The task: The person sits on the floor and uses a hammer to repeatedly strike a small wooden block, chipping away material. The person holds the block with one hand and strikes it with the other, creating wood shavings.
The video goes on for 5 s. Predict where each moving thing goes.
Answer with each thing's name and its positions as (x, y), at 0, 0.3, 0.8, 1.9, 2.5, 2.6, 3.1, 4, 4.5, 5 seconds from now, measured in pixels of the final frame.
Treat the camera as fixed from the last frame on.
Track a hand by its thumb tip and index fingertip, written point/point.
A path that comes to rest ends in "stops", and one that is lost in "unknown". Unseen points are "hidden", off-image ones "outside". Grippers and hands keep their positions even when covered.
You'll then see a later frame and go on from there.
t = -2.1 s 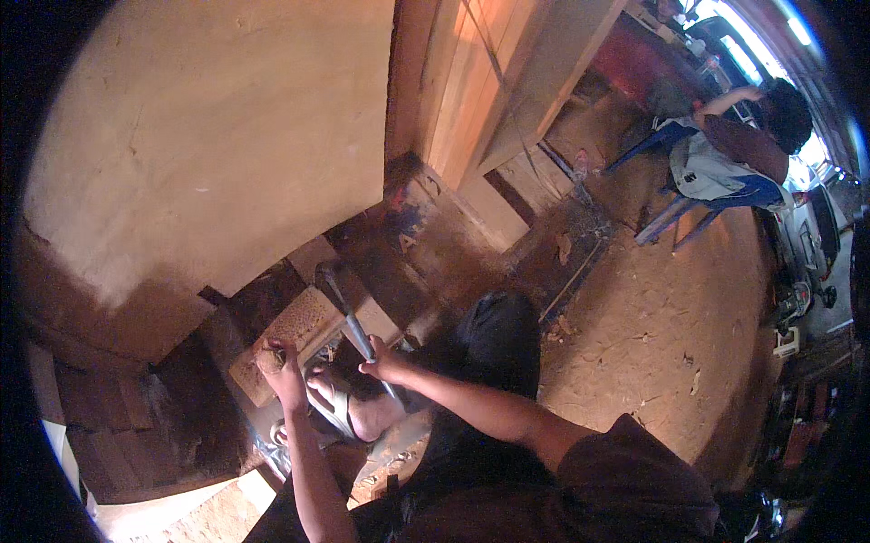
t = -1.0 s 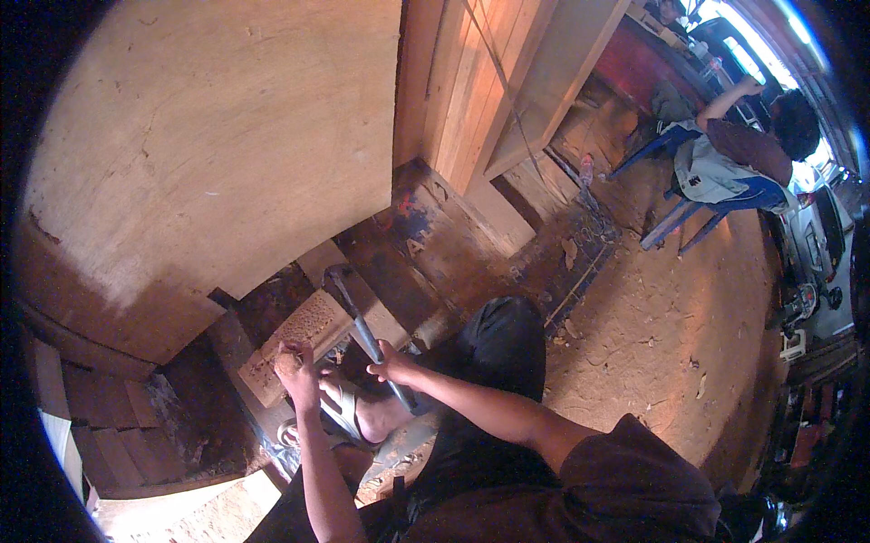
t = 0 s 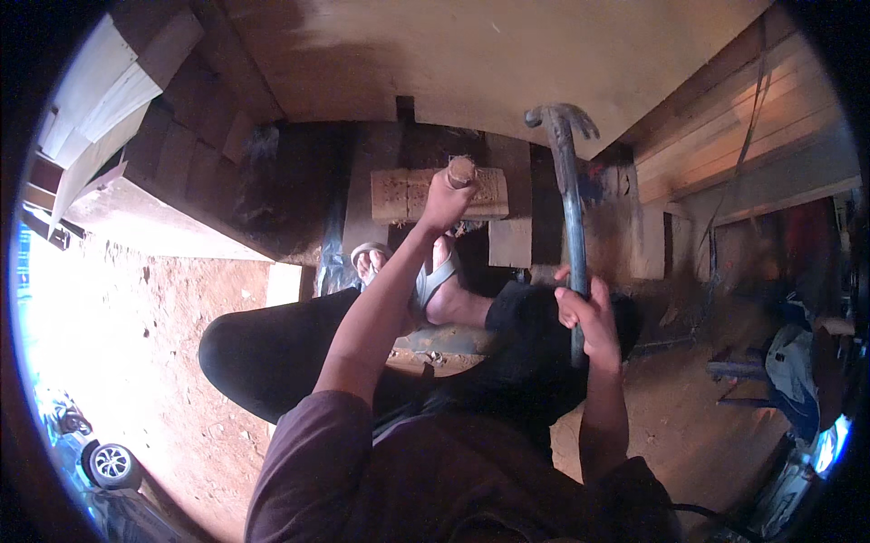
claw hammer with blue-grey handle: (574, 224) (585, 218) (584, 240) (549, 268) (549, 269) (548, 267) (540, 269) (533, 263) (534, 258) (550, 246)
wooden-handled chisel: (458, 178) (461, 171) (454, 169) (441, 167) (441, 179) (431, 176) (424, 183) (435, 166) (428, 187) (418, 208)
left hand: (475, 186)/(468, 187) (477, 181)/(472, 178) (472, 179)/(465, 180) (461, 174)/(456, 180) (463, 182)/(457, 185) (456, 177)/(451, 177) (450, 183)/(447, 180) (463, 179)/(459, 169) (456, 192)/(453, 192) (450, 201)/(443, 206)
right hand: (557, 288)/(558, 277) (578, 298)/(578, 291) (581, 299)/(581, 291) (540, 286)/(539, 285) (539, 286)/(536, 282) (538, 285)/(534, 282) (530, 281)/(529, 282) (522, 284)/(526, 284) (526, 279)/(535, 275) (535, 281)/(542, 273)

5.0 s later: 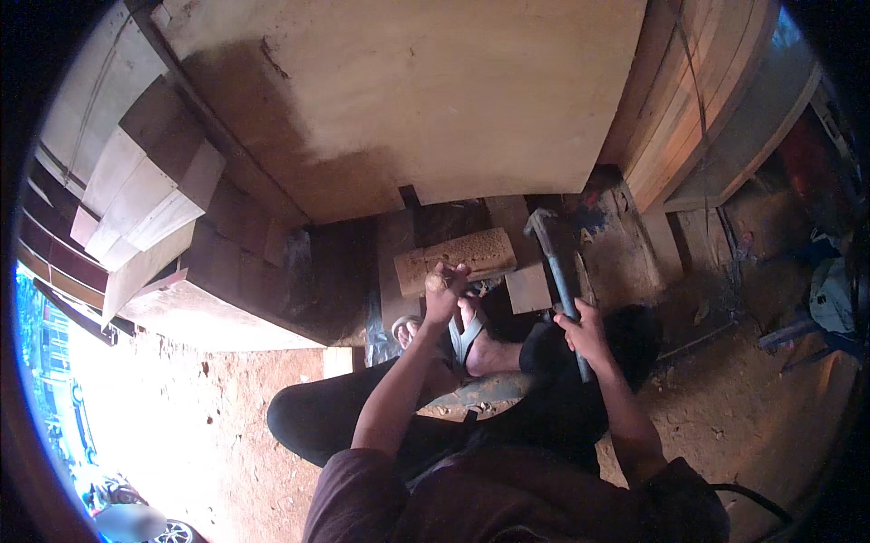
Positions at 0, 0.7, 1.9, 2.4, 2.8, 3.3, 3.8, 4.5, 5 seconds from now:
claw hammer with blue-grey handle: (561, 285) (554, 305) (545, 311) (544, 316) (543, 316) (546, 317) stops
wooden-handled chisel: (439, 282) (427, 250) (435, 261) (444, 263) (443, 262) (447, 253) (449, 248) (452, 260) (450, 251)
left hand: (464, 270)/(460, 276) (458, 240)/(458, 246) (465, 260)/(460, 260) (470, 264)/(466, 262) (467, 262)/(463, 262) (469, 256)/(466, 257) stops
right hand: (556, 320)/(561, 311) (552, 327)/(552, 325) (555, 345)/(562, 316) (546, 345)/(559, 309) (544, 340)/(556, 313) (548, 342)/(557, 316) (557, 337)/(557, 317) stops

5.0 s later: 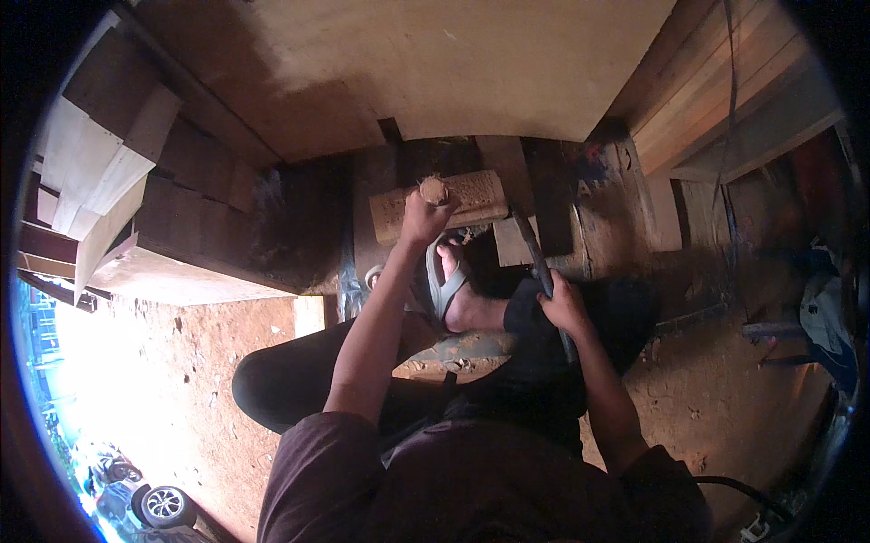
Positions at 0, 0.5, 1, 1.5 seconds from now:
claw hammer with blue-grey handle: (542, 274) (581, 211) (543, 232) (538, 237)
wooden-handled chisel: (434, 194) (460, 188) stops
left hand: (455, 199)/(447, 200) (469, 198)/(461, 199) (475, 190)/(468, 189) (477, 191)/(470, 190)
right hand: (540, 291)/(547, 271) (575, 281)/(576, 263) (566, 278)/(569, 272) (564, 282)/(570, 275)

